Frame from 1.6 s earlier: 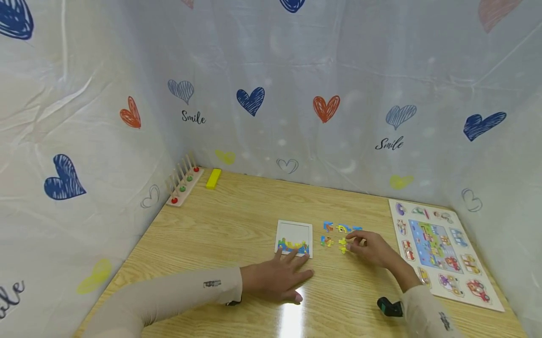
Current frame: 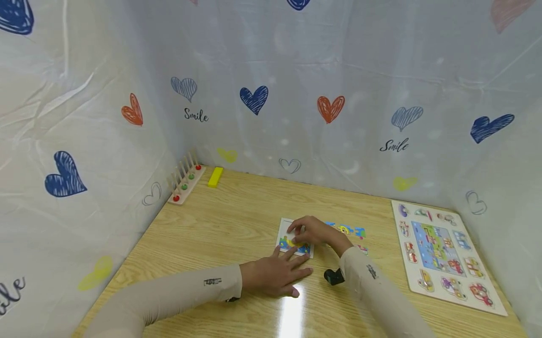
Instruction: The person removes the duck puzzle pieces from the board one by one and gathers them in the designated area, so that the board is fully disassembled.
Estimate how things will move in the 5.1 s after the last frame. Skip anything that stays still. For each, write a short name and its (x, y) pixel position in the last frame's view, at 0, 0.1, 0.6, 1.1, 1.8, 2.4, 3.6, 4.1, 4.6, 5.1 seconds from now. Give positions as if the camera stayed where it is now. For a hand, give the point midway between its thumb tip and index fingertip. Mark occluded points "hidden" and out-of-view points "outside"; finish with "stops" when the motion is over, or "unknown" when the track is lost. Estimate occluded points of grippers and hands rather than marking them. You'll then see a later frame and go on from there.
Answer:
blue and green corner puzzle piece: (285, 244) (285, 244) (285, 244) (284, 243) (285, 242) (285, 242) (286, 241) (294, 236) (305, 236) (314, 240)
right hand: (288, 238) (288, 238) (286, 240) (286, 240) (286, 241) (286, 241) (285, 241) (291, 233) (303, 233) (311, 234)

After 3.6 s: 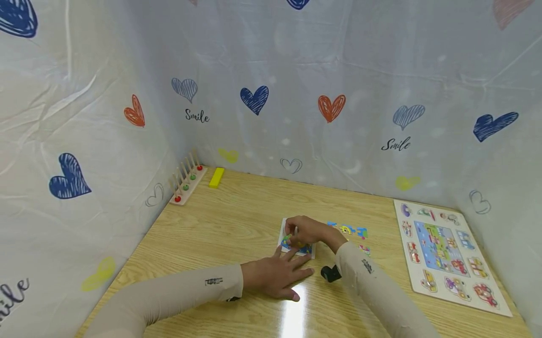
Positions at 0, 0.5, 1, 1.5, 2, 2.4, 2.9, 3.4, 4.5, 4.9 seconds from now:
blue and green corner puzzle piece: (287, 241) (295, 236) (306, 236) (315, 240) (325, 246) (330, 253) (330, 258) stops
right hand: (286, 241) (293, 233) (304, 233) (312, 234) (322, 241) (329, 248) (328, 253) (332, 262) (331, 262) (326, 254)

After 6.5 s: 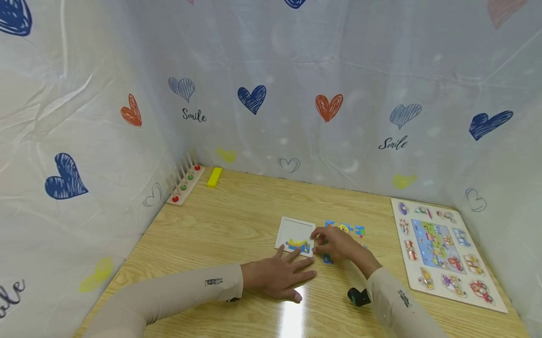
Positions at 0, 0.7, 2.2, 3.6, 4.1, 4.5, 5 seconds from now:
yellow and blue edge puzzle piece: (295, 245) (295, 245) (294, 244) (296, 238) (311, 237) (324, 244) (344, 258)
right hand: (310, 246) (311, 247) (293, 243) (292, 237) (308, 233) (321, 241) (339, 255)

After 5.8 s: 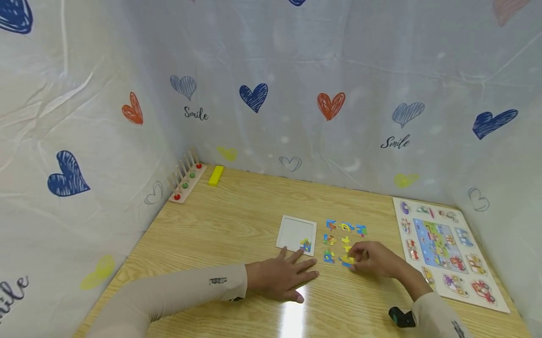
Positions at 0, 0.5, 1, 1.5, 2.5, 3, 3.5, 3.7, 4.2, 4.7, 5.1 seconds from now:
right hand: (347, 263) (347, 263) (346, 264) (345, 263) (342, 258) (330, 252) (312, 247) (308, 244) (304, 245) stops

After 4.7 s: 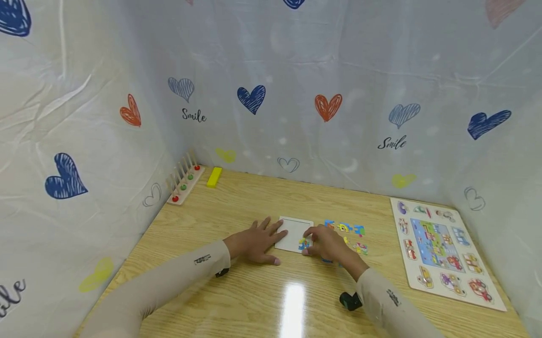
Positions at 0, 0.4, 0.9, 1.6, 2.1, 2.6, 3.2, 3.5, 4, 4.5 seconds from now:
blue and yellow corner puzzle piece: (304, 245) (304, 245) (304, 245) (303, 246) (302, 246) (305, 244) (320, 242) (332, 242) (346, 246) (360, 256)
right hand: (301, 247) (301, 247) (301, 247) (300, 248) (299, 248) (302, 244) (318, 241) (327, 239) (343, 245) (358, 251)

